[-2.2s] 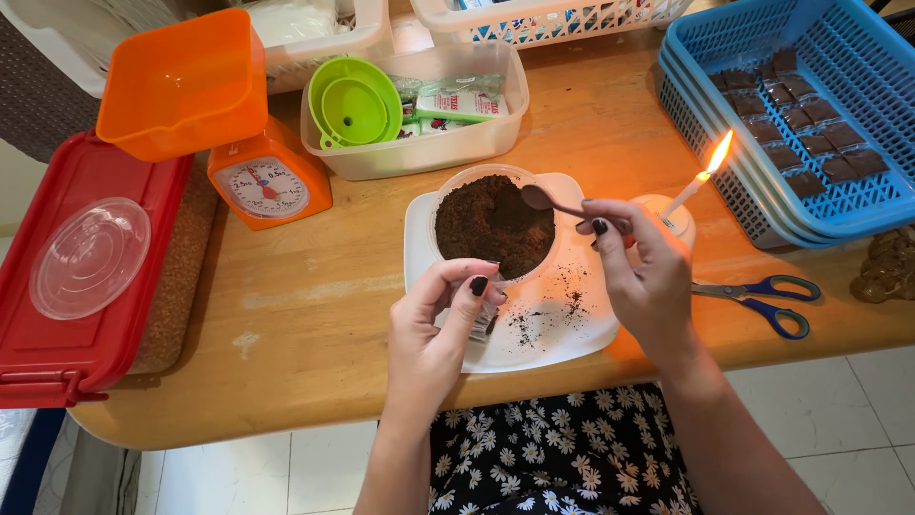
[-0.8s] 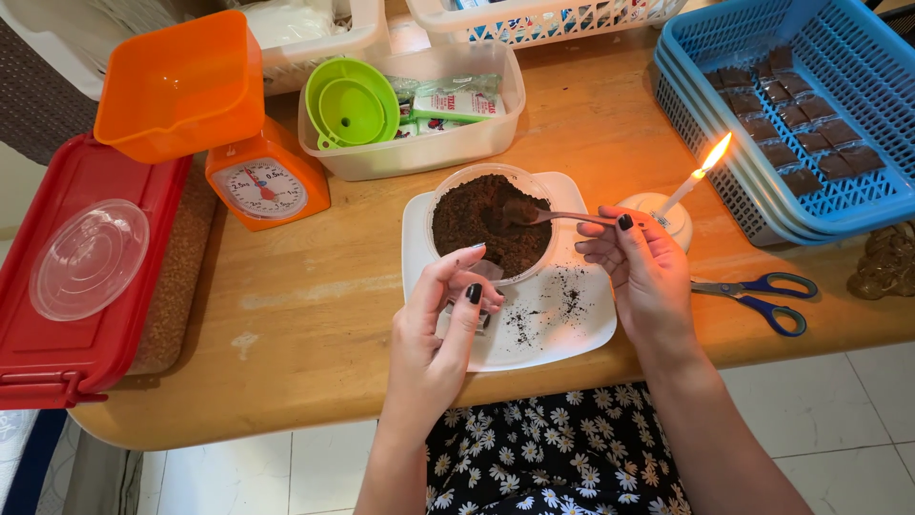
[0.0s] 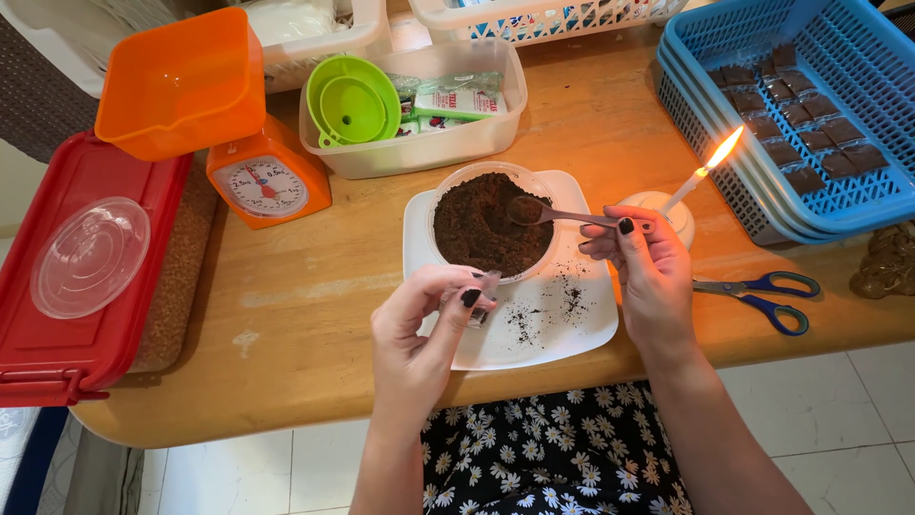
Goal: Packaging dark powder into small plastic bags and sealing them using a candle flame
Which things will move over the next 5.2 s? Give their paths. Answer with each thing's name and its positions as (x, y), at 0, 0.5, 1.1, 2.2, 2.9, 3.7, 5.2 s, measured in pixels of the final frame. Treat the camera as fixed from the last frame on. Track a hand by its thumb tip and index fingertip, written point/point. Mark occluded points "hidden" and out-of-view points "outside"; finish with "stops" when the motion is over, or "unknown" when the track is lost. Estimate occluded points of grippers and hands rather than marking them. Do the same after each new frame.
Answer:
small pink spoon: (570, 216) (572, 216) (571, 216) (571, 216) (575, 218) (605, 251) (582, 252)
left hand: (469, 295)/(479, 291) (473, 288)/(483, 285) (489, 294)/(500, 290) (499, 295)/(504, 289) (495, 292)/(505, 289) (506, 299)/(500, 310) (510, 308)/(517, 304)
right hand: (627, 223)/(609, 213) (623, 226)/(608, 215) (623, 229)/(607, 217) (626, 220)/(607, 214) (634, 219)/(614, 211) (690, 230)/(666, 230) (651, 209)/(621, 216)

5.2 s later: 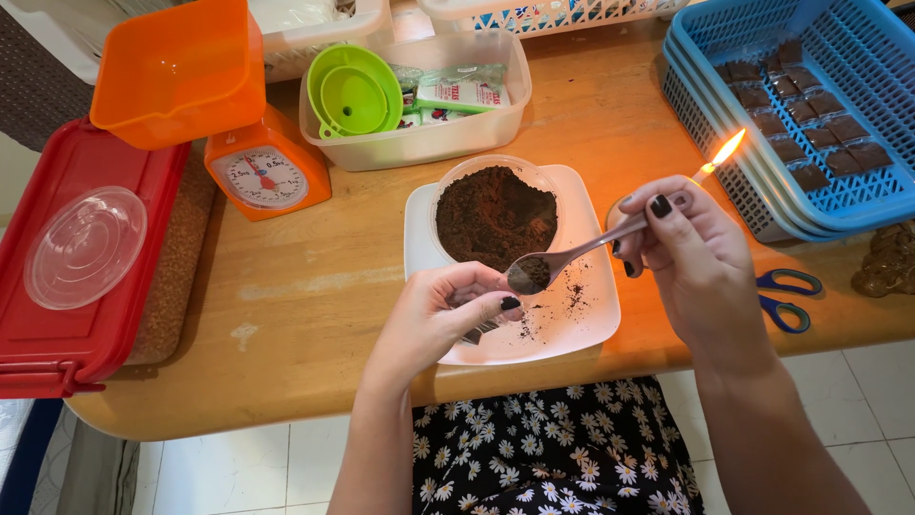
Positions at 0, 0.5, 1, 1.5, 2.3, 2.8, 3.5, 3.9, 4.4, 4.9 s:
small pink spoon: (590, 245) (572, 232) (559, 262) (559, 259) (541, 225) (548, 233) stops
clear plastic bag strip with pockets of dark powder: (482, 318) (481, 314) (485, 302) (485, 301) (468, 286) (482, 302) (500, 289) (550, 310) (603, 334) (601, 339)
left hand: (514, 301)/(520, 297) (502, 288)/(521, 283) (489, 273)/(515, 254) (489, 270)/(516, 262) (444, 250)/(469, 235) (467, 266)/(486, 240) (482, 277)/(499, 244) (529, 326)/(514, 232) (608, 354)/(627, 328) (608, 354)/(618, 336)
right hand: (658, 203)/(628, 209) (626, 187)/(596, 176) (592, 257)/(558, 244) (610, 255)/(578, 241) (566, 261)/(551, 239) (500, 270)/(499, 276) (521, 267)/(526, 277) (598, 272)/(582, 269) (649, 299)/(648, 318) (641, 310)/(639, 321)

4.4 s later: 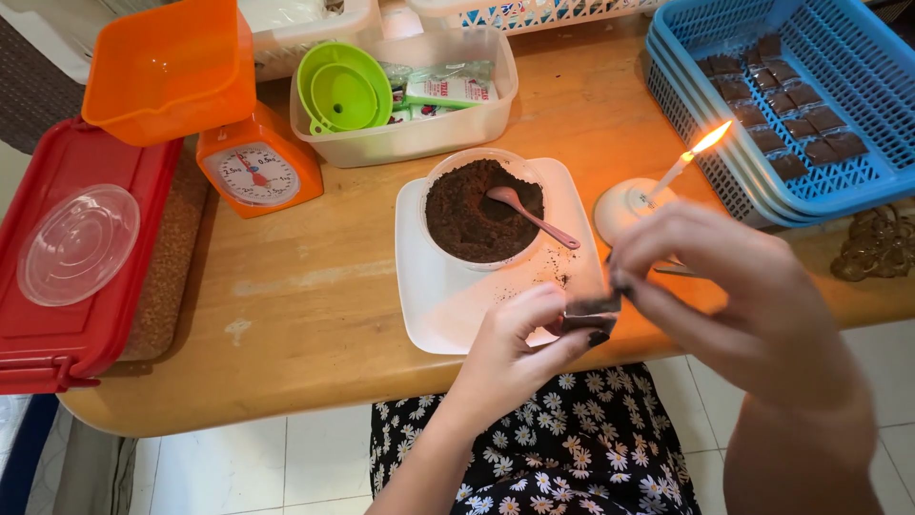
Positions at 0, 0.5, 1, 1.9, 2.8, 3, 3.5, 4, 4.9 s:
clear plastic bag strip with pockets of dark powder: (586, 313) (585, 319) (568, 295) (567, 301) (565, 306) (561, 313) (560, 313) (570, 309) (572, 312)
left hand: (592, 334)/(610, 309) (592, 334)/(602, 317) (545, 290)/(549, 251) (560, 268)/(567, 237) (566, 282)/(577, 269) (572, 283)/(572, 264) (566, 282)/(567, 273) (567, 287)/(567, 271) (567, 285)/(571, 285)
right hand: (627, 275)/(625, 294) (622, 289)/(620, 300) (609, 240)/(596, 246) (592, 244)/(588, 246) (622, 279)/(597, 254) (593, 282)/(592, 272) (592, 279)/(584, 280) (596, 279)/(586, 281) (604, 284)/(603, 281)

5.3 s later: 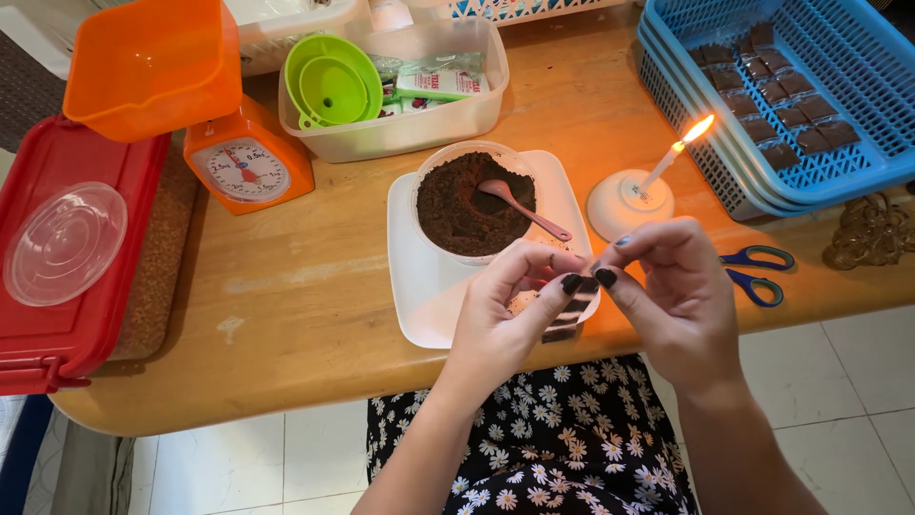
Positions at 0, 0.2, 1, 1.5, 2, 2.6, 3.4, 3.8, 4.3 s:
clear plastic bag strip with pockets of dark powder: (572, 305) (575, 303) (601, 302) (605, 301) (612, 300) (607, 302) stops
left hand: (568, 281)/(577, 274) (564, 275)/(574, 272) (605, 274)/(615, 264) (599, 276)/(602, 235) (594, 281)/(614, 269) (605, 292)/(596, 235) (585, 292)/(591, 250) (585, 288)/(582, 258) (587, 290)/(609, 287)
right hand: (609, 273)/(630, 251) (622, 277)/(647, 267) (627, 291)/(629, 279) (641, 284)/(634, 272) (641, 285)/(633, 267) (626, 305)/(655, 246) (666, 301)/(693, 268) (647, 290)/(642, 278) (643, 299)/(643, 283)

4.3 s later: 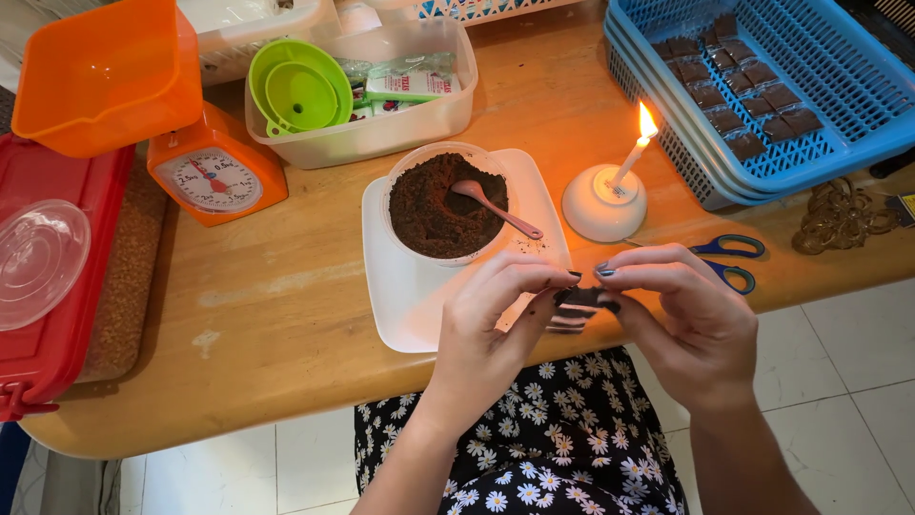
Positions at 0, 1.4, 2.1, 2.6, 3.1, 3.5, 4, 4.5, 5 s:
clear plastic bag strip with pockets of dark powder: (575, 306) (577, 301) (574, 316) (578, 312) (590, 321) (587, 320) (595, 306) (622, 274) (649, 241)
left hand: (551, 289)/(572, 284) (559, 306)/(564, 303) (553, 308)/(557, 299) (568, 312)/(572, 300) (576, 316)/(570, 313) (572, 307)/(567, 309) (572, 296)/(587, 263) (607, 255)/(609, 254) (635, 215)/(637, 216)
right hand: (609, 294)/(608, 279) (614, 291)/(604, 294) (608, 296)/(600, 297) (604, 297)/(602, 306) (611, 314)/(610, 312) (624, 309)/(618, 309) (642, 289)/(634, 292) (684, 238)/(664, 223) (688, 218)/(682, 215)

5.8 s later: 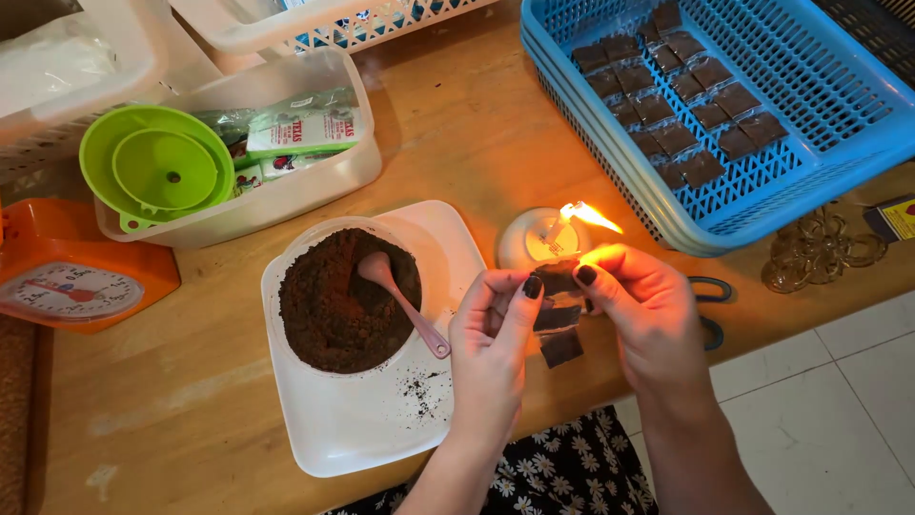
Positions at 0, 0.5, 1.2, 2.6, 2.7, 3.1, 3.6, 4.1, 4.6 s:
clear plastic bag strip with pockets of dark powder: (559, 312) (552, 316) (545, 302) (575, 285) (570, 285) (542, 286) (588, 283) (554, 283) (545, 284)
left hand: (531, 289)/(532, 286) (525, 299)/(529, 293) (520, 262)/(525, 258) (578, 238)/(581, 245) (565, 240)/(570, 243) (519, 249)/(527, 246) (585, 235)/(588, 243) (539, 238)/(545, 240) (524, 244)/(530, 242)
right hand: (585, 272)/(579, 276) (580, 281)/(572, 282) (563, 244)/(576, 288) (615, 230)/(608, 244) (606, 229)/(600, 247) (557, 230)/(563, 264) (629, 234)/(621, 248) (583, 225)/(578, 243) (568, 226)/(574, 268)

